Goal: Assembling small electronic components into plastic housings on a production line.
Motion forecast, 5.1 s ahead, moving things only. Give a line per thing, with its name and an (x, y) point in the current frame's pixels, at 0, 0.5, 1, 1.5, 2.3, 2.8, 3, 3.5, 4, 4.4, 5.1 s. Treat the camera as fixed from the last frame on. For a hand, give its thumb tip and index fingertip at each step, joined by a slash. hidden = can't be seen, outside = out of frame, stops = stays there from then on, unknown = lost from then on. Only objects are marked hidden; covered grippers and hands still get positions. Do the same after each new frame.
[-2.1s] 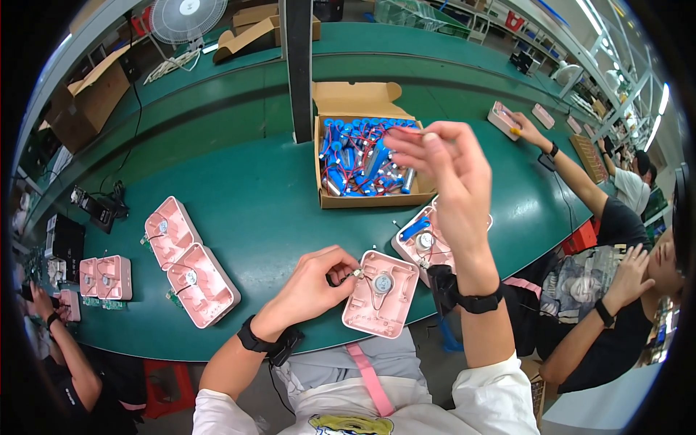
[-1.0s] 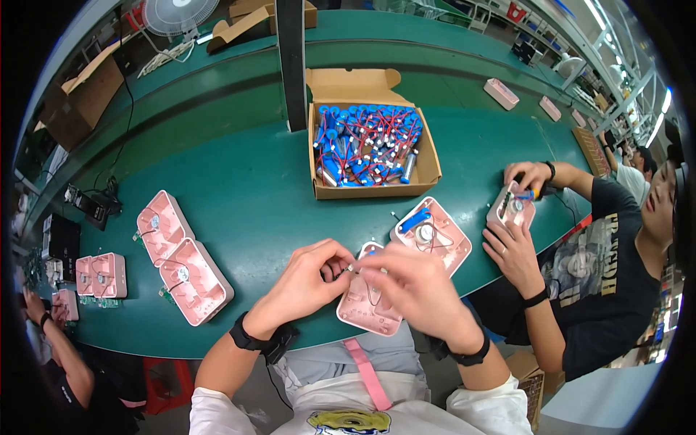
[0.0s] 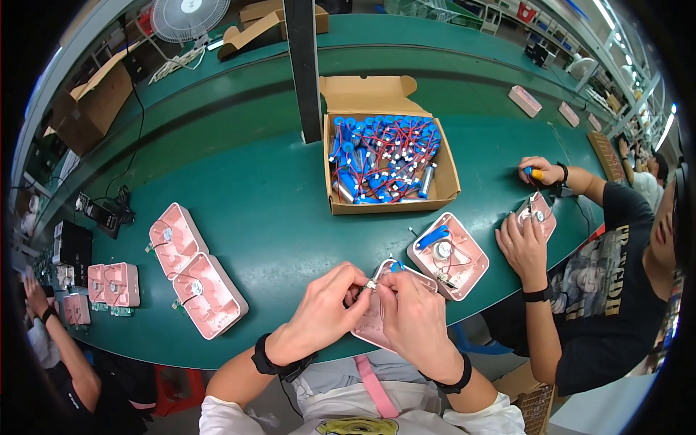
pink plastic housing with speaker and circuit board: (389, 304) (393, 293) (405, 300) (428, 275) (447, 263) stops
pink plastic housing with speaker and circuit board: (210, 296) (210, 296) (210, 296) (211, 294) (353, 304) (376, 310) (381, 311) (376, 315) (378, 318) (372, 322) (384, 317)
pink plastic housing with speaker and circuit board: (177, 238) (177, 238) (177, 238) (171, 242) (305, 246) stops
pink plastic housing with speaker and circuit board: (122, 284) (122, 284) (122, 284) (122, 284) (122, 284) (132, 286) (143, 282) (200, 289) (223, 271) stops
pink plastic housing with speaker and circuit board: (98, 283) (98, 283) (98, 283) (98, 283) (98, 283) (100, 284) (109, 281) (164, 238) (207, 203) stops
blue battery with wire lead: (397, 266) (391, 266) (401, 277) (418, 257) (434, 247) stops
left hand: (367, 294)/(363, 286) (366, 294)/(363, 287) (367, 321)/(369, 301) (186, 288)/(179, 265) (183, 269)/(175, 253) (120, 290)/(109, 285) (127, 294)/(119, 288) (168, 277)/(165, 268) (196, 245)/(196, 234) (344, 336)/(331, 305) (354, 317)/(346, 303)
right hand: (382, 290)/(387, 286) (378, 287)/(382, 287) (367, 340)/(378, 304) (425, 310)/(426, 287) (345, 339)/(348, 305) (362, 344)/(376, 308) (364, 350)/(379, 310) (412, 326)/(411, 297) (407, 326)/(410, 295) (373, 287)/(368, 269) (405, 294)/(394, 291)

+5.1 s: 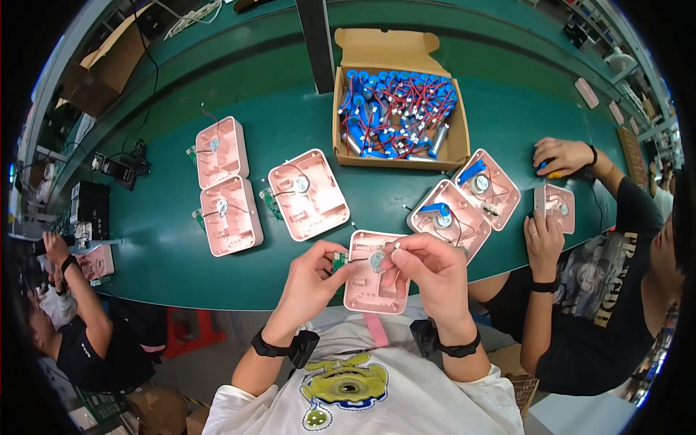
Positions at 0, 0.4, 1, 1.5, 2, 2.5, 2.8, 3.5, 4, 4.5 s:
blue battery with wire lead: hidden hidden hidden hidden hidden (395, 147) (385, 224) (385, 251) (370, 246) (383, 243)
right hand: (397, 253)/(387, 248) (372, 269)/(367, 264) (367, 270)/(362, 265) (366, 271)/(363, 266) (426, 161)/(430, 141) (421, 129)/(418, 126) (413, 179)/(413, 178) (366, 257)/(370, 249) (361, 270)/(365, 263) (363, 268)/(365, 266)

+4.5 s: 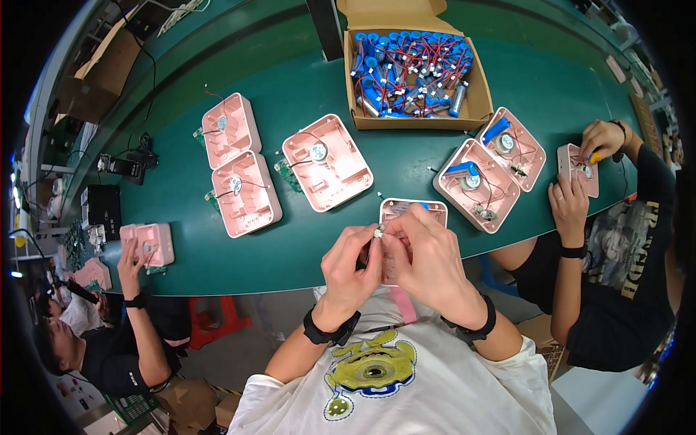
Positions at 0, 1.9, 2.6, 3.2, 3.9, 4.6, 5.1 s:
pink plastic housing with speaker and circuit board: (411, 234) (493, 177) stops
pink plastic housing with speaker and circuit board: (327, 162) (366, 204) (359, 153) (349, 133) (402, 204) (413, 208) (413, 203)
blue battery with wire lead: (413, 207) (487, 153) stops
left hand: (376, 238)/(375, 227) (337, 210)/(313, 192) (333, 170)/(327, 160) (327, 145)/(321, 135) (374, 198)/(364, 179) (385, 211)/(379, 194) (389, 207)/(381, 194)
right hand: (392, 237)/(394, 234) (397, 215)/(396, 182) (367, 136)/(356, 130) (387, 160)/(378, 157) (412, 199)/(412, 192) (398, 192)/(404, 191) (398, 196)/(403, 198)

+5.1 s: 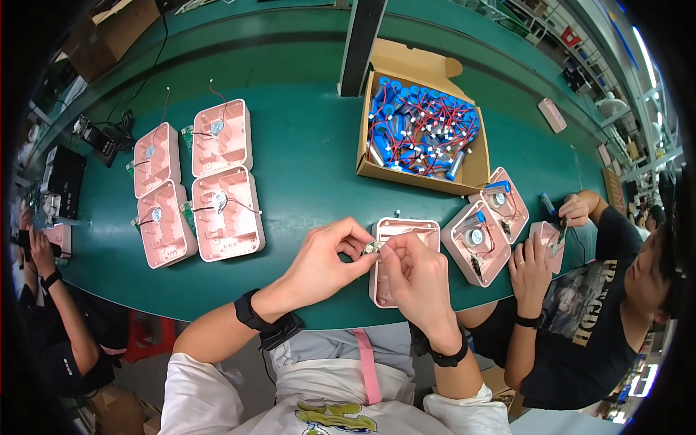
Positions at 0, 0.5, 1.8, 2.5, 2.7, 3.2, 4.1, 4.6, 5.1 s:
pink plastic housing with speaker and circuit board: (400, 259) (399, 261) (401, 263) (393, 270) (394, 271) (394, 270) (384, 276) (380, 270) (408, 268)
blue battery with wire lead: hidden hidden (429, 162) (440, 236) (430, 238) (405, 240) (388, 234) (386, 231) (403, 243)
left hand: (372, 259)/(368, 244) (375, 259)/(369, 247) (371, 251)/(366, 240) (370, 250)/(368, 235) (372, 250)/(371, 237) (374, 250)/(371, 237) (371, 253)/(370, 243) (367, 256)/(366, 247) (378, 283)/(383, 280)
right hand: (386, 249)/(390, 252) (387, 250)/(390, 250) (478, 156)/(475, 152) (470, 222)/(467, 217) (491, 227)/(489, 221) (452, 243)/(454, 237) (388, 252)/(387, 250) (385, 252)/(383, 253) (383, 309)/(398, 271)

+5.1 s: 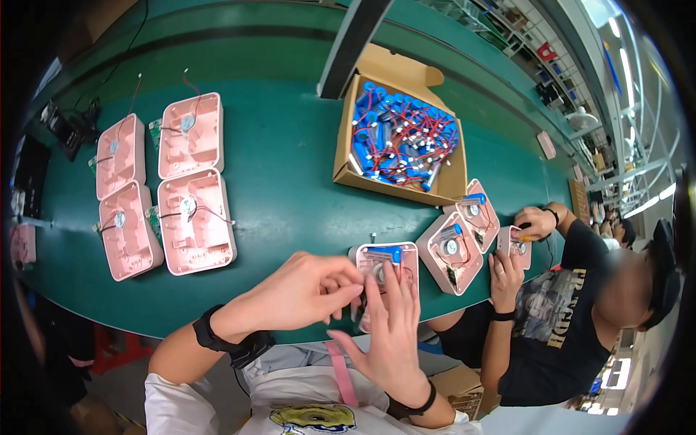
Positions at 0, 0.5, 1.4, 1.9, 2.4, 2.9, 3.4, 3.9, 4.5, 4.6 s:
pink plastic housing with speaker and circuit board: (386, 277) (421, 264) (453, 248) stops
pink plastic housing with speaker and circuit board: (197, 222) (197, 222) (197, 222) (201, 230) (276, 213) (327, 248) (345, 272) (357, 274) (362, 281) (365, 281)
pink plastic housing with speaker and circuit board: (191, 136) (191, 136) (191, 136) (191, 136) (269, 135) (299, 150) stops
pink plastic housing with speaker and circuit board: (129, 231) (129, 231) (129, 231) (140, 236) (194, 229) (217, 234) stops
pink plastic housing with speaker and circuit board: (121, 156) (121, 156) (121, 156) (130, 154) (192, 141) (215, 142) stops
blue battery with wire lead: (384, 253) (418, 255) (449, 229) stops
left hand: (356, 293)/(360, 289) (283, 261)/(288, 243) (169, 202)/(171, 163) (131, 216)/(142, 184) (188, 206)/(197, 179) (221, 236)/(219, 206) (249, 290)/(264, 268) (334, 272)/(326, 241) (353, 267)/(353, 241) (354, 268)/(352, 242)
right hand: (360, 318)/(377, 280) (412, 304)/(416, 278) (322, 332)/(320, 300) (183, 233)/(168, 179) (238, 260)/(234, 203) (308, 288)/(317, 237) (381, 291)/(383, 275) (403, 291)/(396, 283) (406, 274)/(400, 265) (407, 273)/(403, 263)

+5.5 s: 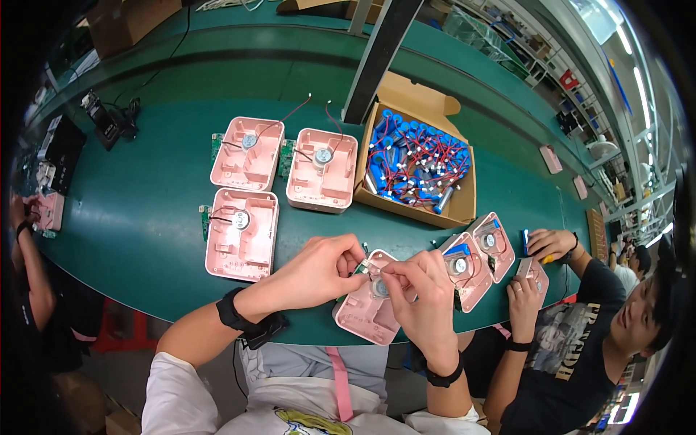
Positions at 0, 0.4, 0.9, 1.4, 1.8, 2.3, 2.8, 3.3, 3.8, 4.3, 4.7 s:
blue battery with wire lead: hidden hidden hidden hidden hidden (421, 204) (398, 259) (389, 270) hidden hidden hidden
right hand: (389, 275)/(391, 270) (382, 273)/(385, 272) (381, 273)/(384, 271) (380, 274)/(383, 271) (419, 228)/(425, 210) (464, 148)/(459, 145) (454, 229)/(448, 227) (406, 284)/(407, 279) (380, 277)/(383, 274) stops

